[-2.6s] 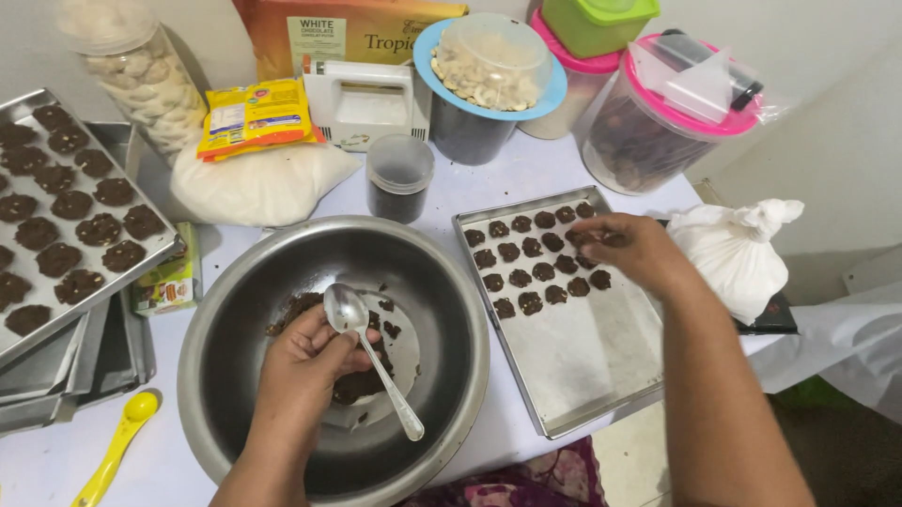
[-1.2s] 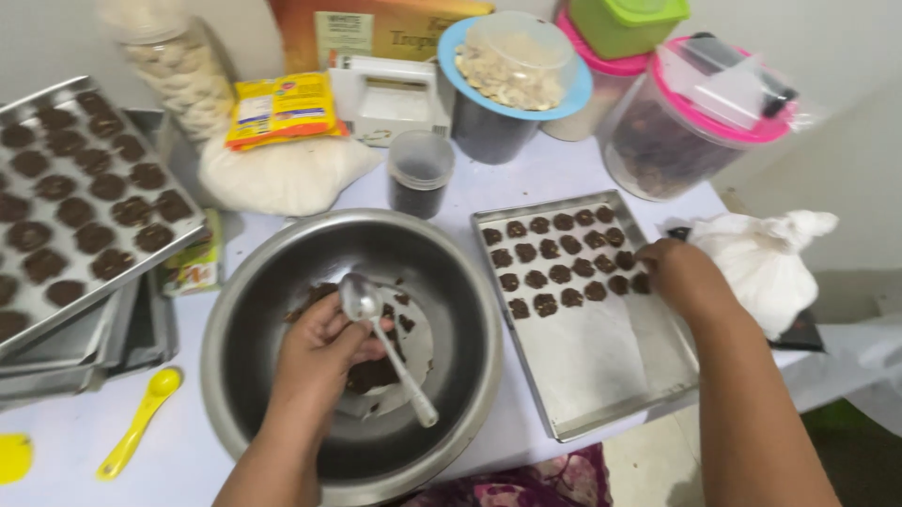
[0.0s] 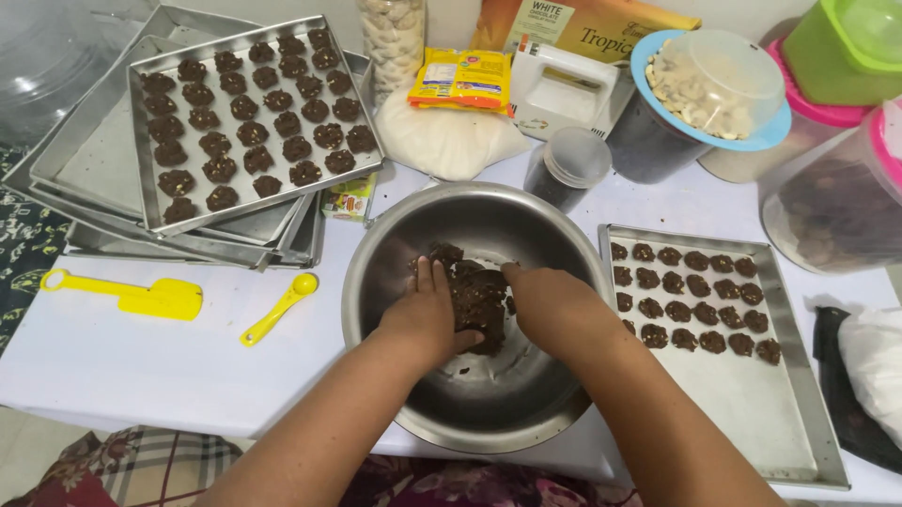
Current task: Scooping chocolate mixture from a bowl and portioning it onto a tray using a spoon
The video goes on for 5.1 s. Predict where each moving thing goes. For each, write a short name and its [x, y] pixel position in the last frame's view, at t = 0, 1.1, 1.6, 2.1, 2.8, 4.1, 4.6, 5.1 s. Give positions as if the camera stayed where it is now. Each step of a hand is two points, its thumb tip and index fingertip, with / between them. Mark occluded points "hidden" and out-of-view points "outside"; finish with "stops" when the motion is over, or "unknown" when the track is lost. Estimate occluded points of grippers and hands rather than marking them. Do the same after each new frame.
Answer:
left hand: [478, 341]/[433, 266] [475, 337]/[417, 284] [463, 331]/[420, 284] stops
right hand: [541, 300]/[513, 275] [482, 278]/[473, 278] [525, 279]/[526, 298] [500, 287]/[506, 305] [516, 286]/[518, 305] [510, 269]/[510, 279] [508, 278]/[514, 296] [494, 287]/[501, 307]

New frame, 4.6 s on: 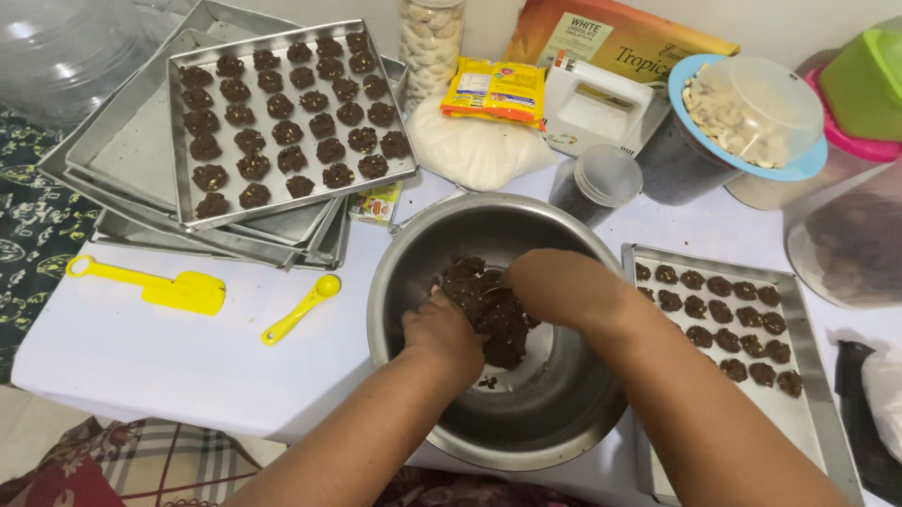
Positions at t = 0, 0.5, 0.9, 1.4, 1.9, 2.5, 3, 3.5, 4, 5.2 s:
metal spoon: hidden hidden hidden [520, 279] [549, 313] [532, 359] [543, 371] [537, 374] [513, 356] [499, 335]
mass of chocolate dough: [486, 308] [480, 309] [480, 306] [484, 308] [486, 311] [466, 303] stops
small chocolate dough portion: hidden hidden hidden hidden [515, 252] [527, 283] [554, 291] [552, 286] [571, 278] [772, 326]
left hand: [482, 336]/[437, 292] [480, 338]/[436, 290] [481, 337]/[437, 289] [475, 337]/[434, 289] [507, 308]/[475, 271] [526, 318]/[536, 307] [537, 331]/[547, 312] [535, 332]/[549, 321] [514, 326]/[526, 315] [499, 305]/[507, 305]
right hand: [525, 289]/[531, 307] [511, 296]/[516, 317] [493, 260]/[499, 277] [535, 277]/[528, 289] [543, 300]/[531, 256] [539, 304]/[572, 239] [537, 303]/[563, 251] [541, 289]/[560, 249] [562, 290]/[571, 255] [772, 340]/[780, 315]

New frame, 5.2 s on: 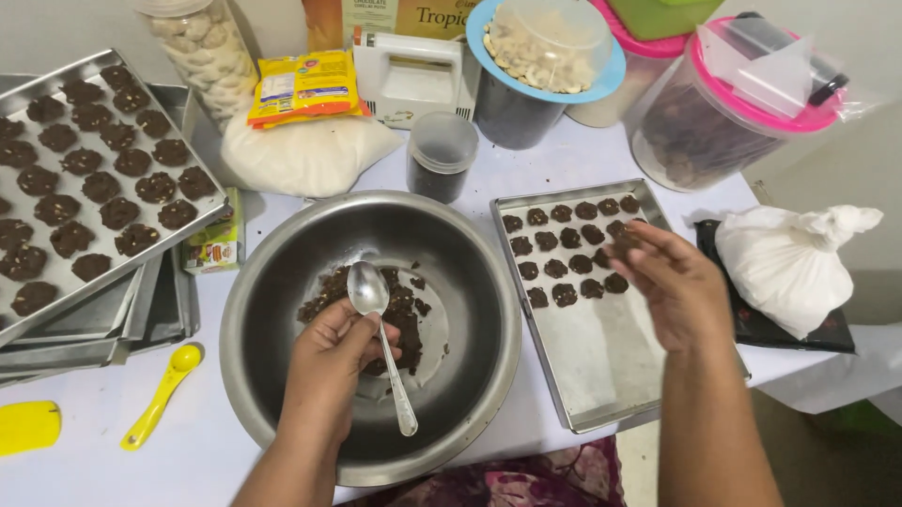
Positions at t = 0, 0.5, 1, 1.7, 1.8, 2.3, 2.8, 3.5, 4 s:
metal spoon: [385, 345] [385, 345] [384, 346] [390, 343] [395, 342] [420, 311] [444, 281] stops
mass of chocolate dough: [371, 321] [371, 321] [371, 321] [371, 321] [371, 321] [355, 314] [360, 308] [359, 307] [344, 273]
small chocolate dough portion: [622, 245] [564, 318] [549, 324] [512, 328] stops
left hand: [374, 316]/[384, 312] [375, 316]/[383, 315] [373, 316]/[381, 315] [381, 321]/[387, 310] [381, 316]/[382, 297] [400, 313]/[372, 272] [406, 377]/[403, 318] [368, 308]/[354, 286] [330, 249]/[326, 228]
right hand: [630, 255]/[631, 230] [571, 327]/[561, 306] [563, 323]/[554, 309] [557, 310]/[562, 280] [538, 297]/[535, 270] [469, 300]/[450, 269] [466, 307]/[444, 279] [461, 313]/[445, 282] [459, 312]/[441, 282]

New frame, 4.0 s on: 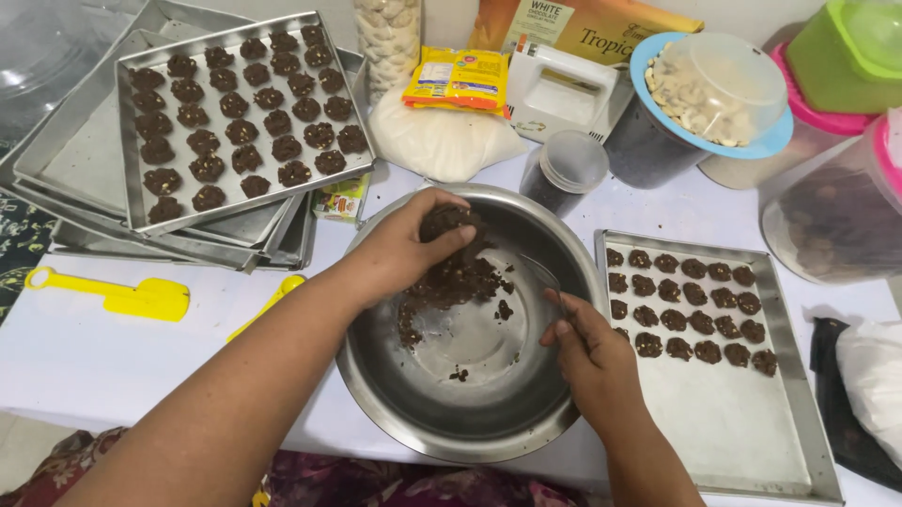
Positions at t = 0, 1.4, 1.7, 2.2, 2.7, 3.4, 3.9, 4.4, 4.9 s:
metal spoon: [557, 296] [562, 296] [563, 293] [560, 293] [554, 290] [550, 300] [548, 301] [540, 301] [538, 299]
mass of chocolate dough: [451, 256] [466, 282] [469, 282] [456, 288] [462, 286] [463, 287] [469, 286] [463, 283] [470, 283]
left hand: [469, 230]/[466, 210] [489, 326]/[479, 262] [490, 323]/[479, 269] [410, 361]/[408, 248] [428, 285]/[426, 277] [395, 296]/[415, 279] [443, 311]/[480, 254] [489, 324]/[485, 261] [485, 282]/[459, 229]
right hand: [563, 327]/[551, 293] [565, 329]/[556, 294] [567, 327]/[556, 293] [566, 329]/[555, 294] [560, 328]/[552, 296] [554, 332]/[544, 298] [555, 334]/[543, 298] [545, 329]/[533, 297] [552, 329]/[537, 299]

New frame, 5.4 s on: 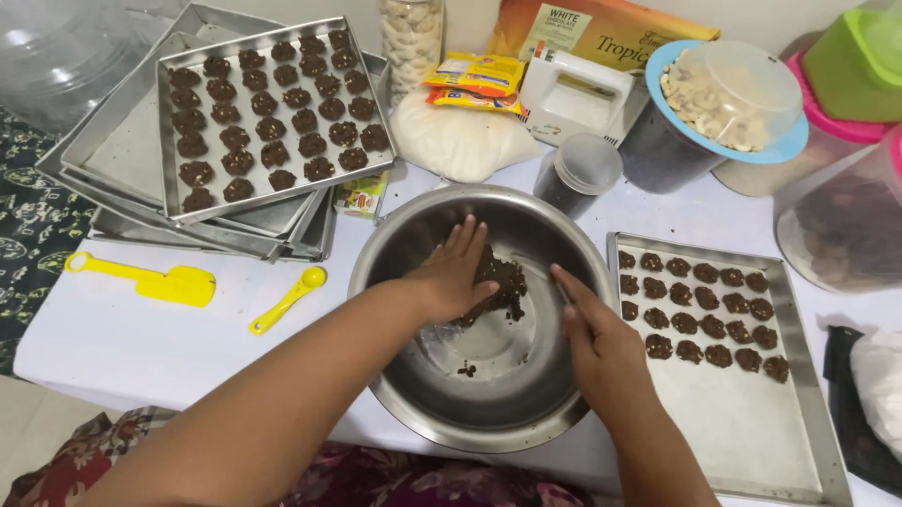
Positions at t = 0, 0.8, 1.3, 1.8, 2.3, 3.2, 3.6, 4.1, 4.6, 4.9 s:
metal spoon: [561, 292] hidden hidden hidden hidden [507, 276] hidden hidden hidden [506, 270]
left hand: [496, 285]/[481, 225] [476, 306]/[449, 251] stops
right hand: [571, 312]/[556, 269] [539, 333]/[506, 283] [527, 296]/[500, 256] [521, 288]/[503, 264] [538, 277]/[500, 239] [550, 294]/[514, 272] [525, 286]/[500, 271] [523, 276]/[499, 254] [529, 267]/[491, 237] [532, 269]/[498, 253]

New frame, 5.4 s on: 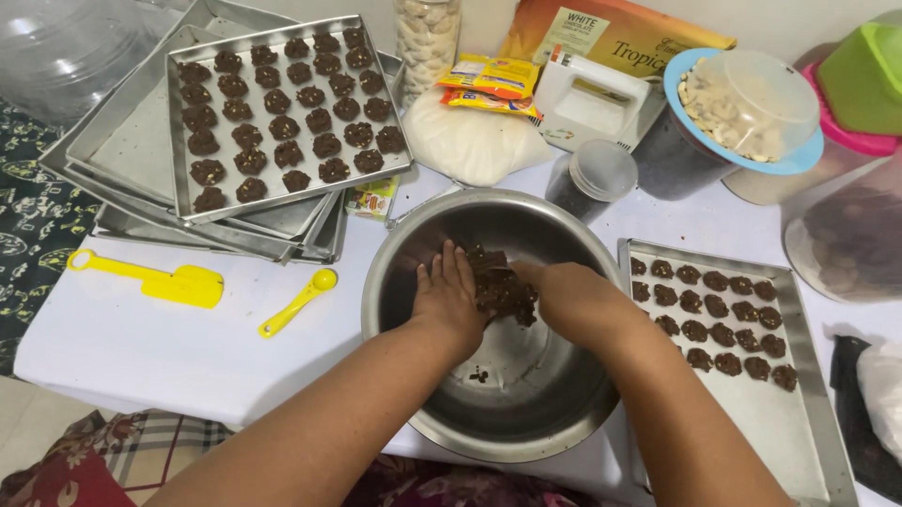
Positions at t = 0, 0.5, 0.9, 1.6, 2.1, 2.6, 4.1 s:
metal spoon: [540, 287] [563, 301] [527, 320] [532, 344] [534, 347] [542, 355] [503, 374]
small chocolate dough portion: hidden [527, 246] [498, 254] [507, 276] [512, 276] [522, 279] [553, 304]
left hand: [491, 312]/[459, 256] [491, 318]/[467, 242] [516, 286]/[518, 267] [521, 304]/[533, 298] [521, 303]/[532, 298] [520, 323]/[528, 318] [523, 337]/[539, 331]
right hand: [545, 282]/[515, 266] [568, 304]/[557, 257] [528, 319]/[529, 258] [524, 278]/[520, 270] [567, 261]/[562, 247] [509, 294]/[519, 254] [544, 327]/[531, 283]

